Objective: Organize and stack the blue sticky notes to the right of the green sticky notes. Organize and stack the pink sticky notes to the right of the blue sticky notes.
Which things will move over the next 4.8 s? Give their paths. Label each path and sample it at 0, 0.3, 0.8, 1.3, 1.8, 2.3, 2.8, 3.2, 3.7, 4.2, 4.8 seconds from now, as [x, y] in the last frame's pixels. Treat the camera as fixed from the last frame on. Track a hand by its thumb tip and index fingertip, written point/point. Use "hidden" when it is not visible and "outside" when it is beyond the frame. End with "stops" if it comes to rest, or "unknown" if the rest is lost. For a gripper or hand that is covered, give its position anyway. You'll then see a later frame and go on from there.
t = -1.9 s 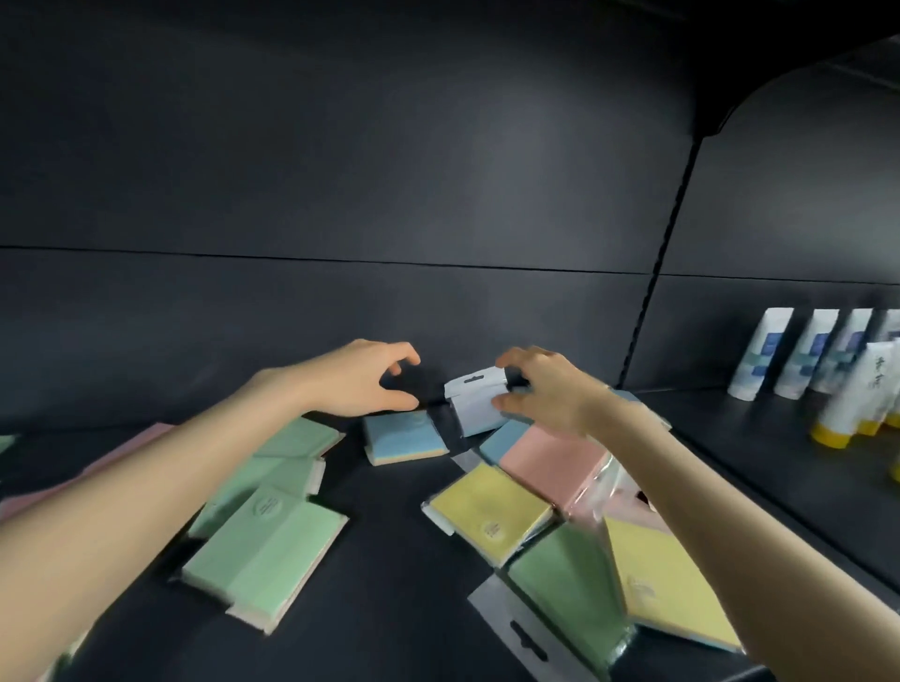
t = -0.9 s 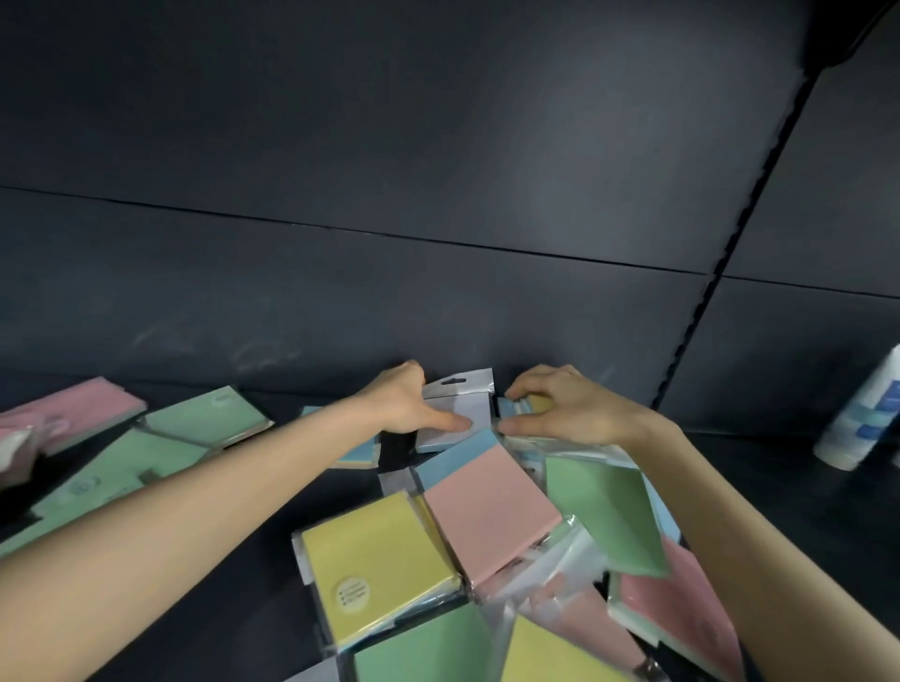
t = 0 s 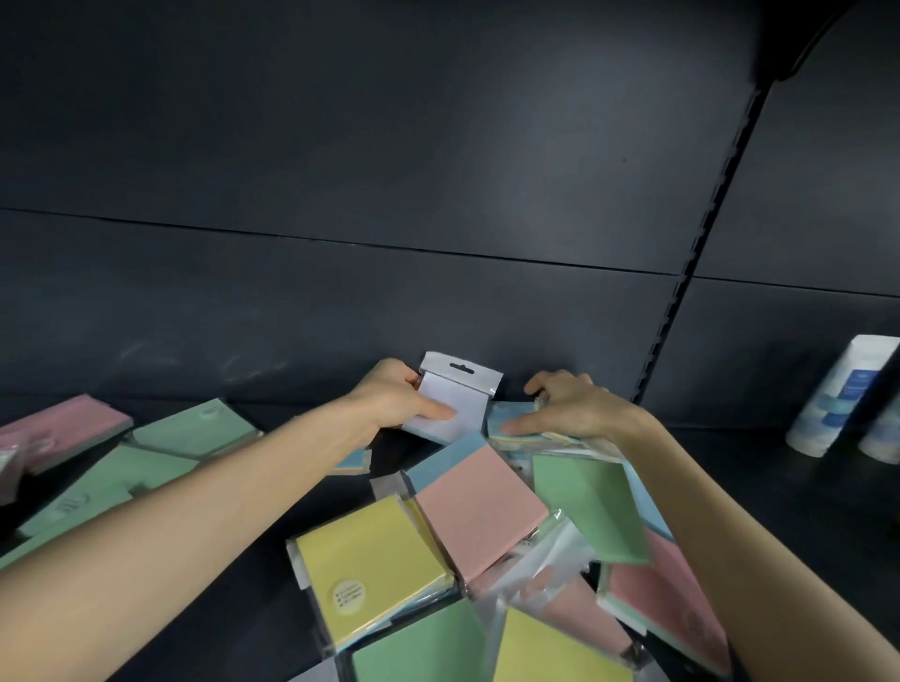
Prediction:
blue sticky note pack with white back and hang tab: [451, 402] [439, 376] [365, 345] [181, 363] [72, 386] outside hidden outside outside outside outside
small blue sticky note pad: [517, 423] [519, 414] [465, 369] [309, 421] [312, 449] stops
left hand: [454, 412]/[438, 401] [435, 376]/[417, 353] [357, 341]/[347, 322] [161, 347]/[155, 327] [12, 362]/[48, 352] outside unknown
right hand: [501, 426]/[521, 390] [493, 423]/[522, 389] [456, 364]/[470, 350] [293, 399]/[311, 382] [96, 385]/[138, 324] outside unknown

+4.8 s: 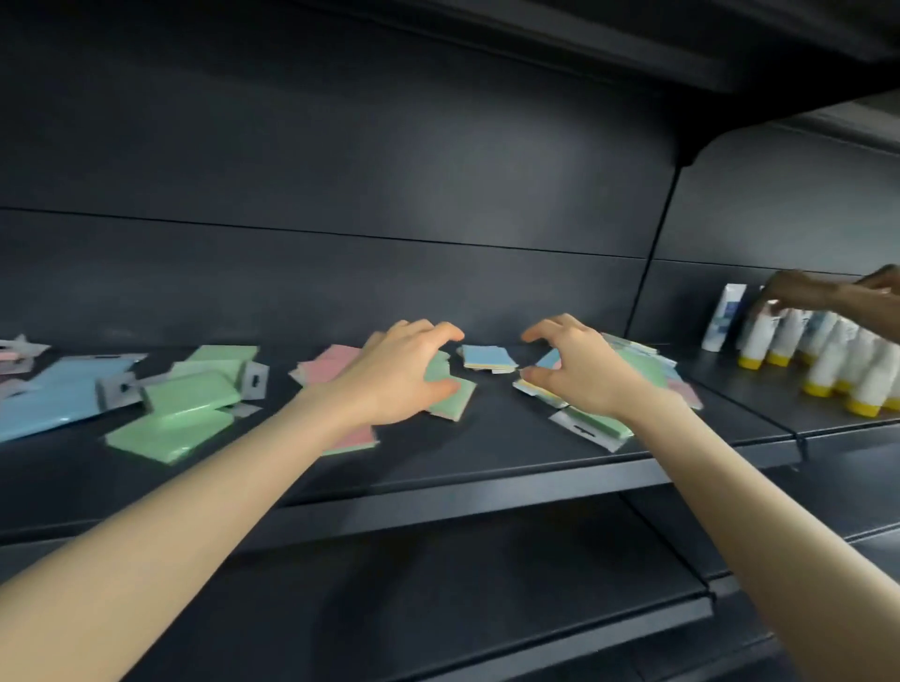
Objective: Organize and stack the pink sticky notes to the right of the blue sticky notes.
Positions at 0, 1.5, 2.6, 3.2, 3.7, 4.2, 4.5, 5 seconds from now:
yellow sticky note pad: [539, 389] [567, 385] [561, 349] [491, 340] [487, 317] [530, 323] [530, 335] [531, 348]
pink sticky note pack with hang tab: hidden [590, 362] [616, 321] [546, 305] [550, 297] [567, 300] [558, 305] [540, 293]
left hand: [461, 373]/[466, 327] [595, 386]/[554, 388] [556, 345]/[552, 333] [484, 334]/[475, 316] [472, 305]/[476, 296] [525, 321]/[514, 317] [527, 335]/[509, 322] [530, 307]/[510, 282]
right hand: [520, 367]/[520, 333] [594, 371]/[589, 339] [623, 323]/[625, 305] [554, 302]/[552, 281] [558, 291]/[560, 271] [571, 293]/[571, 279] [563, 299]/[562, 285] [546, 287]/[542, 273]

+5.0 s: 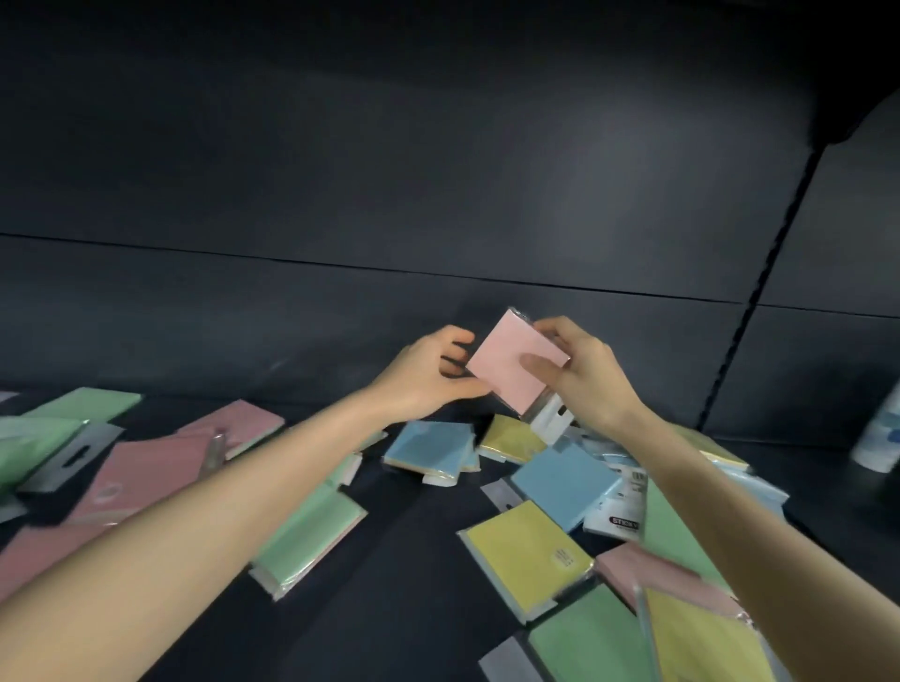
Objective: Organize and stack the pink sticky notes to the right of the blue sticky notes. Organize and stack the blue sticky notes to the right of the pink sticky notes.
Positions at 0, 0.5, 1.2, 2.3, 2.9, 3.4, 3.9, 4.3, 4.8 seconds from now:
pink sticky note pack with hang tab: [516, 361] [107, 380] outside outside stops
left hand: [492, 386]/[475, 338] [91, 390]/[90, 365] outside outside outside [206, 561]/[272, 439] [492, 453]/[513, 397] [571, 484]/[575, 433] [585, 545]/[523, 479]
right hand: [525, 353]/[526, 328] [174, 374]/[177, 325] outside outside outside/[64, 378] [378, 583]/[430, 490] [586, 470]/[605, 423] [631, 468]/[638, 432] [673, 599]/[658, 516]

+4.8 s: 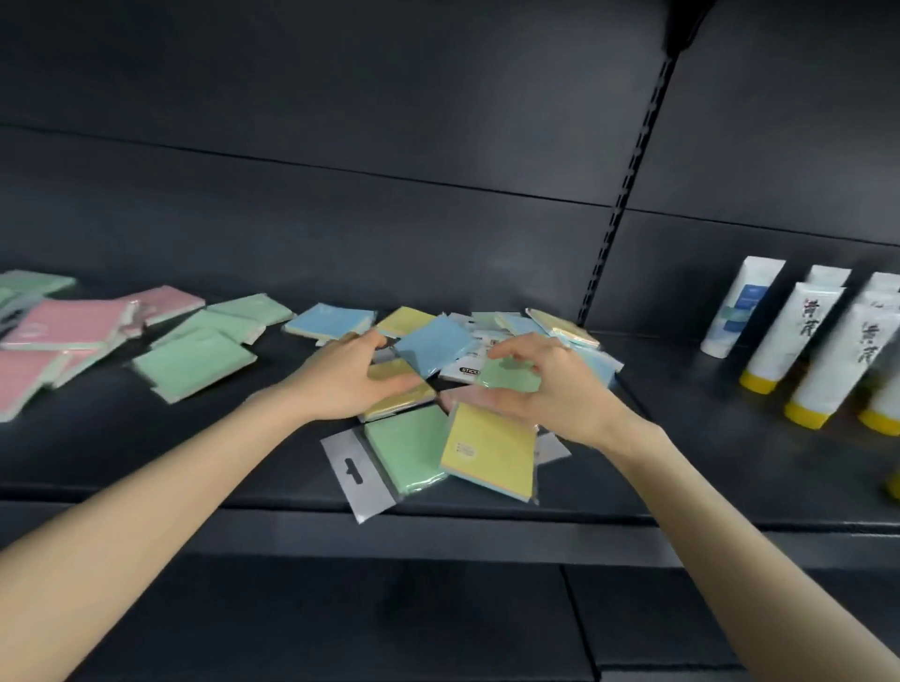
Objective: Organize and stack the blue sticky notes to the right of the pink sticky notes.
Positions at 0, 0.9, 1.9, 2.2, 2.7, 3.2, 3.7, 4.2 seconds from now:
yellow sticky note pad: [397, 389] [383, 316] [406, 318] hidden hidden hidden hidden [425, 320]
yellow sticky note pad: [491, 450] [469, 332] [423, 314] [435, 310] stops
blue sticky note pack with hang tab: [435, 345] [435, 345] [435, 345] [409, 356] [428, 351] [420, 323] [190, 280] outside
green sticky note pack in clear wrap: [509, 374] [509, 374] [509, 374] [509, 374] [516, 375] [524, 356] [353, 299] [143, 296]
left hand: [423, 373]/[392, 336] [384, 299]/[370, 275] [406, 296]/[404, 286] [418, 353]/[409, 319] [435, 346]/[419, 323] [408, 310]/[397, 300] [194, 257]/[192, 249] outside
right hand: [464, 394]/[479, 351] [451, 312]/[461, 280] [425, 285]/[429, 271] [446, 321]/[455, 306] [504, 382]/[513, 333] [509, 355]/[529, 313] [352, 276]/[373, 249] [156, 271]/[186, 247]

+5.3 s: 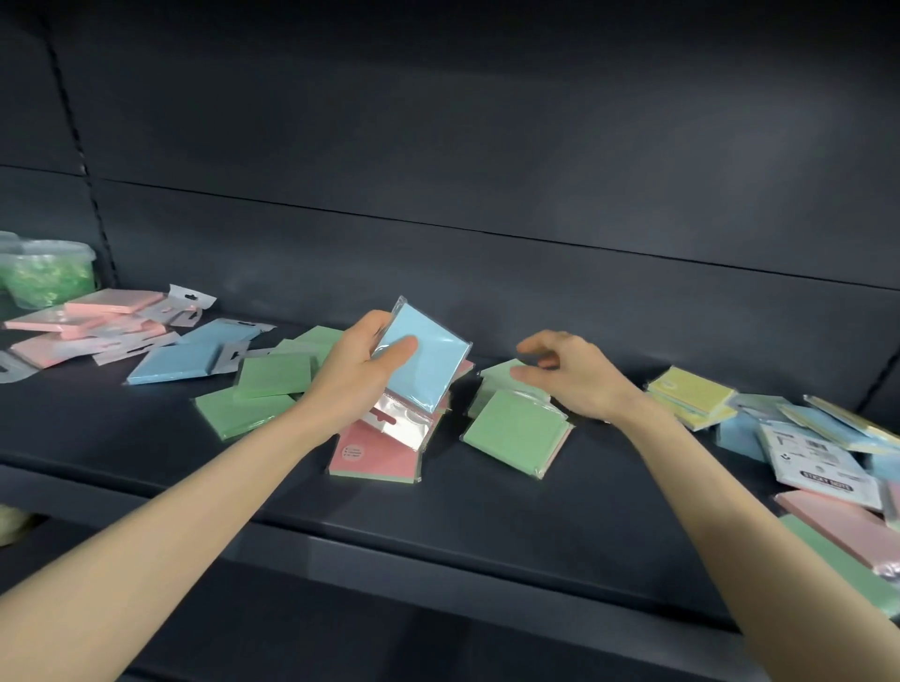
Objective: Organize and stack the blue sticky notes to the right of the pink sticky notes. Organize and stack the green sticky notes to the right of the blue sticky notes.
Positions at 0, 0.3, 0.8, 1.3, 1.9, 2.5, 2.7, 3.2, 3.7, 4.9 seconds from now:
blue sticky note pack with hang tab: [420, 356] [388, 336] [198, 312] [119, 287] [141, 291] [199, 339] stops
green sticky note pack in clear wrap: [517, 430] [517, 430] [517, 430] [517, 430] [517, 430] [517, 430] [517, 430] [512, 429] [511, 406] [282, 389]
left hand: [411, 335]/[415, 332] [372, 311]/[382, 310] [165, 301]/[182, 272] [83, 275]/[86, 253] [103, 287]/[113, 269] [196, 305]/[217, 286] [259, 300]/[283, 276] [477, 420]/[478, 393] [489, 410]/[486, 387] [316, 325]/[324, 289]
right hand: [510, 365]/[514, 345] [434, 317]/[438, 296] [226, 296]/[223, 291] [145, 278]/[149, 279] [159, 274]/[158, 280] [257, 306]/[274, 293] [336, 310]/[353, 295] [506, 430]/[535, 386] [520, 403]/[523, 362] [375, 341]/[390, 311]

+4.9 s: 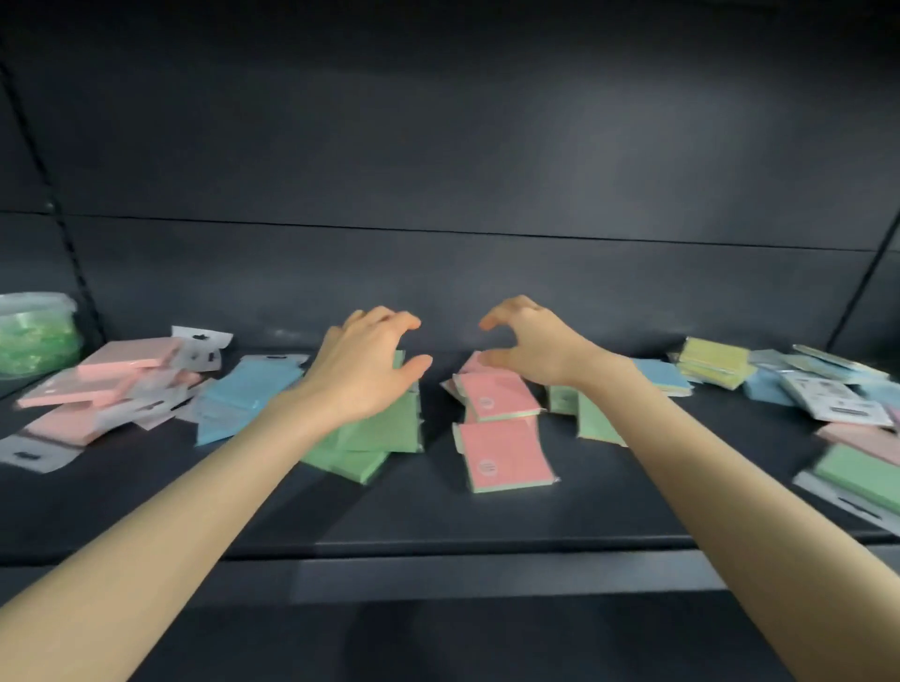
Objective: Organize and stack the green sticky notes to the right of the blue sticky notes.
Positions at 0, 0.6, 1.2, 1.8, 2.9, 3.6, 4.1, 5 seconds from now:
green sticky note pack with hang tab: [862, 477] [862, 477] [878, 477] [812, 455] [686, 417] [637, 417] [448, 384] [379, 420]
pink sticky note pack with hang tab: [865, 440] [865, 440] [887, 447] [883, 458] [796, 411] [707, 382] [509, 346] [329, 309]
left hand: [431, 347]/[419, 310] [832, 411]/[804, 359] outside/[827, 465] [846, 473]/[790, 429] [682, 412]/[661, 394] [627, 398]/[596, 360] [433, 368]/[406, 335] [297, 320]/[301, 297]
right hand: [477, 354]/[475, 323] [887, 413]/[870, 371] outside/[894, 427] [895, 458]/[891, 452] [808, 403]/[814, 358] [714, 371]/[718, 332] [518, 333]/[520, 297] [324, 294]/[327, 273]

